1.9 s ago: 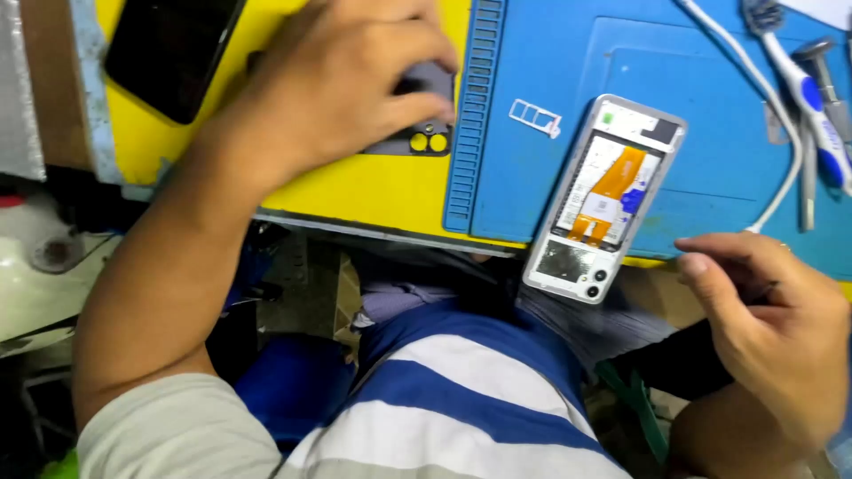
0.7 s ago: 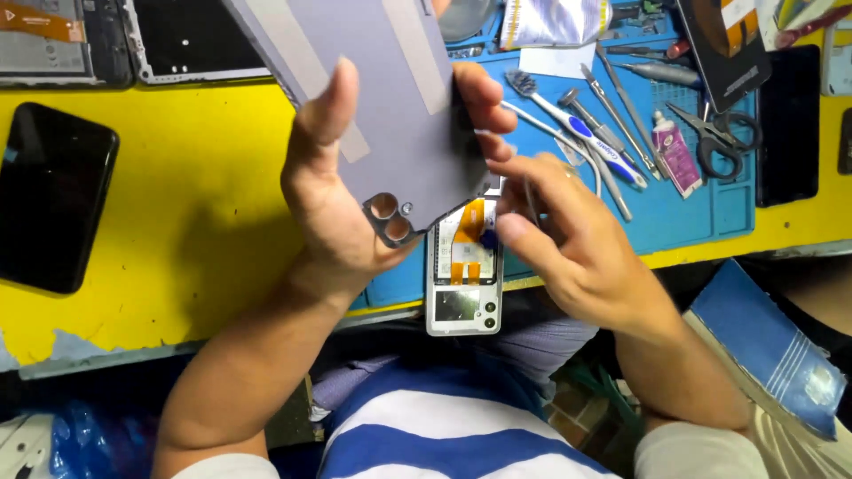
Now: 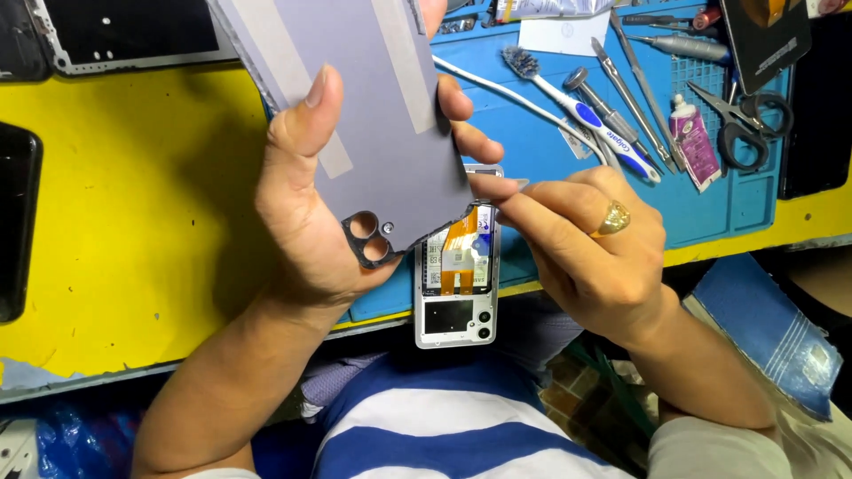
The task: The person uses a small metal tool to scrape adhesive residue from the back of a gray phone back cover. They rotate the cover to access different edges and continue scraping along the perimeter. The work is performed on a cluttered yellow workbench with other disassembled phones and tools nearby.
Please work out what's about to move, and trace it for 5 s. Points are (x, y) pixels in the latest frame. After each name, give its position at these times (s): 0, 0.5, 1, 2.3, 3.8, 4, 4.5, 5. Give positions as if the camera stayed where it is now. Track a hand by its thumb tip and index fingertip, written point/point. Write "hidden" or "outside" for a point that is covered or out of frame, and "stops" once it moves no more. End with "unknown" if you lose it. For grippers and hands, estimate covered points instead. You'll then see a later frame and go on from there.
gray phone back cover: (353, 87) (353, 86) (342, 86) (241, 100) (242, 111) (239, 109) (242, 115) (239, 117)
small metal scraping tool: (503, 208) (500, 206) (495, 205) (475, 195) (458, 213) (462, 212) (454, 216) (443, 237)
left hand: (323, 83)/(435, 13) (345, 100)/(432, 15) (329, 98)/(416, 17) (383, 199)/(389, 84) (379, 200)/(404, 124) (374, 197)/(394, 118) (376, 197)/(393, 121) (377, 192)/(406, 127)
right hand: (519, 207)/(500, 194) (492, 213)/(486, 186) (487, 207)/(476, 176) (487, 197)/(466, 185) (461, 212)/(449, 211) (455, 215)/(452, 198) (459, 218)/(446, 213) (461, 225)/(436, 218)

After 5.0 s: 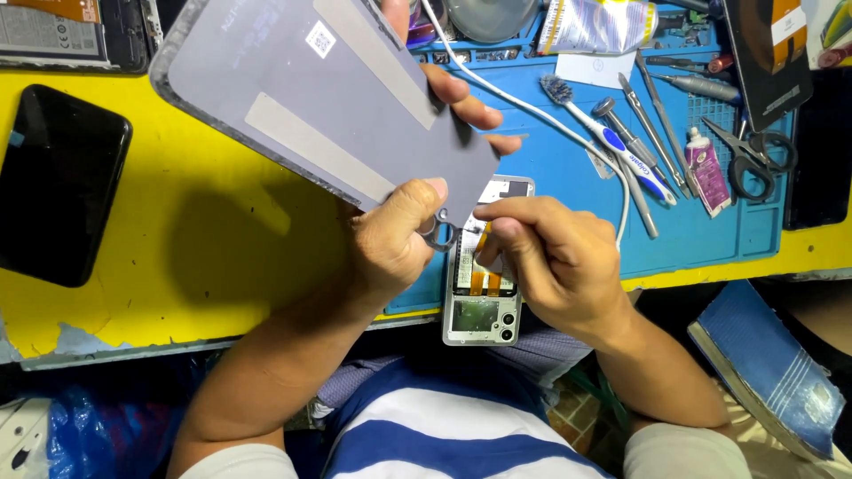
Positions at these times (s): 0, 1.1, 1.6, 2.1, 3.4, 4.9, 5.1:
gray phone back cover: (341, 109) (398, 78) (391, 99) (396, 106) (386, 107) (327, 136) (395, 106)
small metal scraping tool: (487, 232) (553, 210) (532, 199) (531, 204) (518, 204) (499, 175) (564, 122)
left hand: (443, 181)/(477, 128) (520, 159)/(508, 162) (520, 156)/(507, 153) (519, 158)/(505, 158) (513, 147)/(492, 156) (480, 136)/(463, 132) (361, 223)/(395, 118)
right hand: (505, 221)/(482, 214) (520, 215)/(545, 197) (539, 200)/(528, 193) (534, 203)/(521, 200) (523, 207)/(507, 203) (509, 181)/(491, 183) (580, 125)/(561, 144)

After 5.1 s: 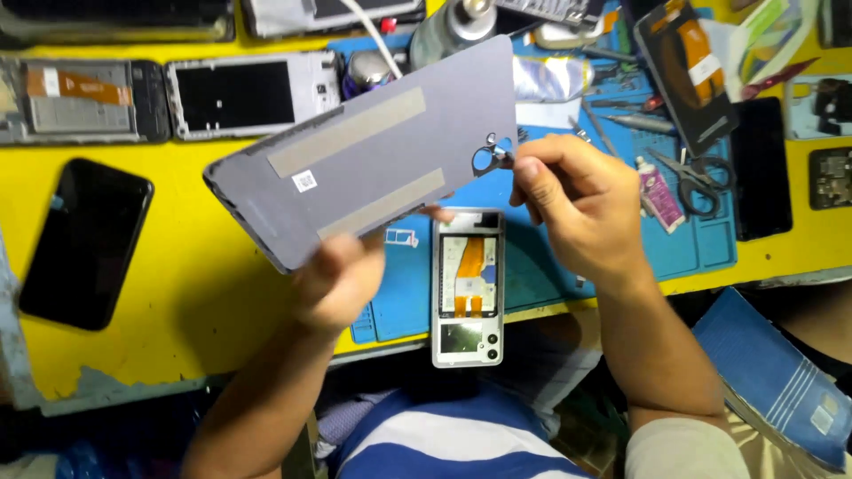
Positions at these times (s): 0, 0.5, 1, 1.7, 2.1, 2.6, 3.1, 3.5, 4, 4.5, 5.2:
gray phone back cover: (366, 157) (379, 238) (358, 229) (359, 226) (357, 225) (356, 224) (353, 225) (351, 225) (350, 227) (354, 226) (348, 215)
small metal scraping tool: (511, 160) (457, 144) (454, 162) (432, 164) (447, 173) (442, 174) (428, 171) (427, 170) (431, 182) (425, 199) (421, 173)
left hand: (344, 249)/(367, 165) (412, 154)/(412, 185) (393, 147)/(404, 172) (384, 149)/(394, 159) (378, 145)/(393, 149) (379, 146)/(389, 144) (378, 144)/(389, 145) (376, 145)/(386, 144) (376, 146)/(387, 144) (372, 143)/(387, 147) (364, 135)/(378, 134)
right hand: (523, 161)/(513, 177) (449, 135)/(439, 140) (440, 169)/(445, 156) (429, 162)/(432, 155) (421, 185)/(438, 166) (418, 201)/(433, 164) (434, 168)/(427, 170) (425, 173)/(427, 173) (416, 197)/(429, 183) (430, 182)/(423, 194) (433, 168)/(419, 169)

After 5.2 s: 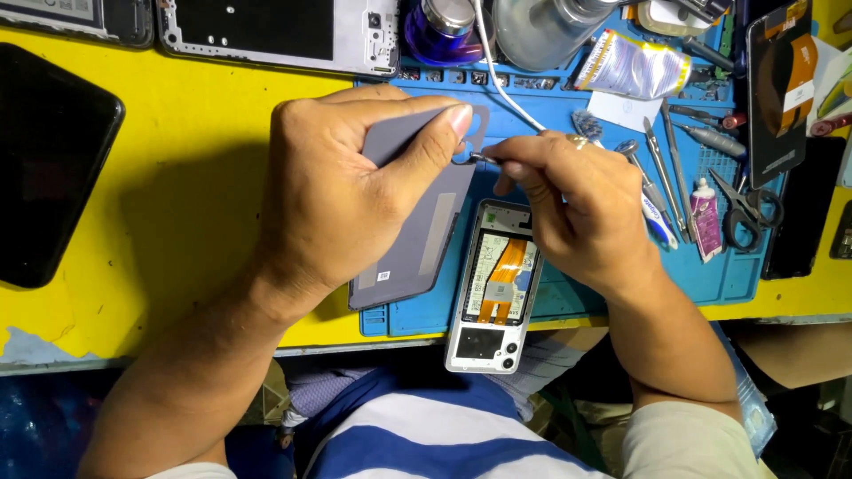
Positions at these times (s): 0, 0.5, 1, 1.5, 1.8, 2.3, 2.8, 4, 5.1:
gray phone back cover: (415, 210) (413, 191) (440, 166) (558, 124) (560, 120) (555, 119) (548, 114) (515, 119) (456, 119)
small metal scraping tool: (495, 162) (485, 164) (503, 167) (548, 144) (557, 161) (529, 167) (521, 165) (641, 132) (529, 148)
left hand: (464, 111)/(475, 109) (463, 111)/(472, 110) (473, 130)/(483, 94) (503, 162)/(526, 146) (499, 162)/(526, 128) (490, 161)/(524, 126) (484, 156)/(525, 124) (474, 143)/(476, 135) (476, 155)/(402, 210)
right hand: (514, 160)/(493, 156) (500, 166)/(483, 173) (528, 155)/(504, 161) (566, 151)/(545, 154) (527, 165)/(551, 159) (524, 179)/(524, 181) (529, 172)/(517, 183) (695, 140)/(636, 139) (547, 153)/(543, 134)

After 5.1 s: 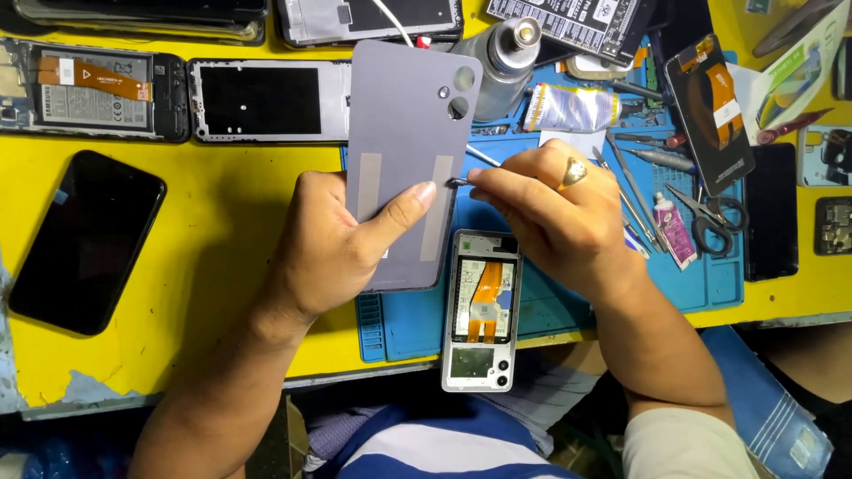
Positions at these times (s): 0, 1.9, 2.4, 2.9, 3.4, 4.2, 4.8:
gray phone back cover: (407, 166) hidden (464, 151) (393, 162) (407, 163) stops
small metal scraping tool: (469, 182) hidden (526, 204) (462, 205) (468, 208) (456, 214) (452, 218)
left hand: (429, 192)/(373, 240) (610, 205)/(603, 194) (481, 174)/(438, 205) (411, 181)/(374, 222) (422, 180)/(411, 205) (424, 176)/(387, 218) (418, 171)/(394, 216)

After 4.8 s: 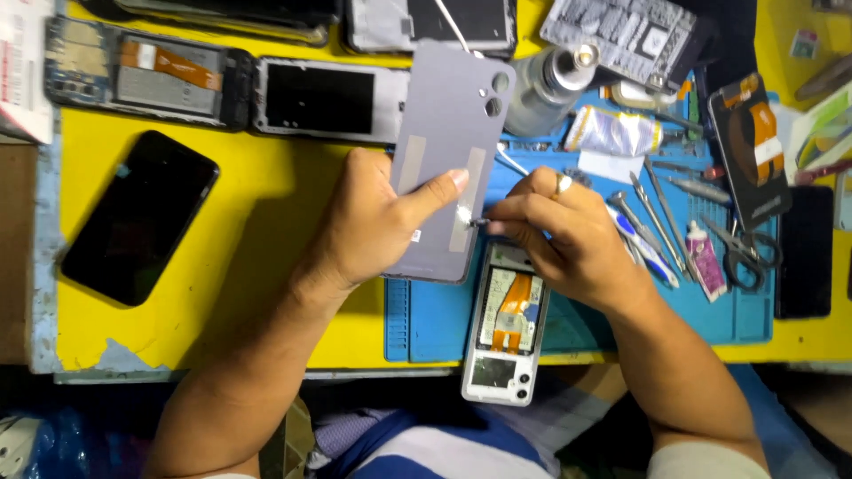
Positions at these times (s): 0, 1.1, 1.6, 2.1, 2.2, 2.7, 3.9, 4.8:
gray phone back cover: (446, 162) hidden hidden hidden (406, 66) (490, 91) (499, 102) (503, 104)
small metal scraping tool: (490, 224) hidden hidden (473, 176) (494, 168) (518, 196) (509, 200) (501, 208)
right hand: (489, 218)/(485, 218) (390, 204)/(398, 200) unknown

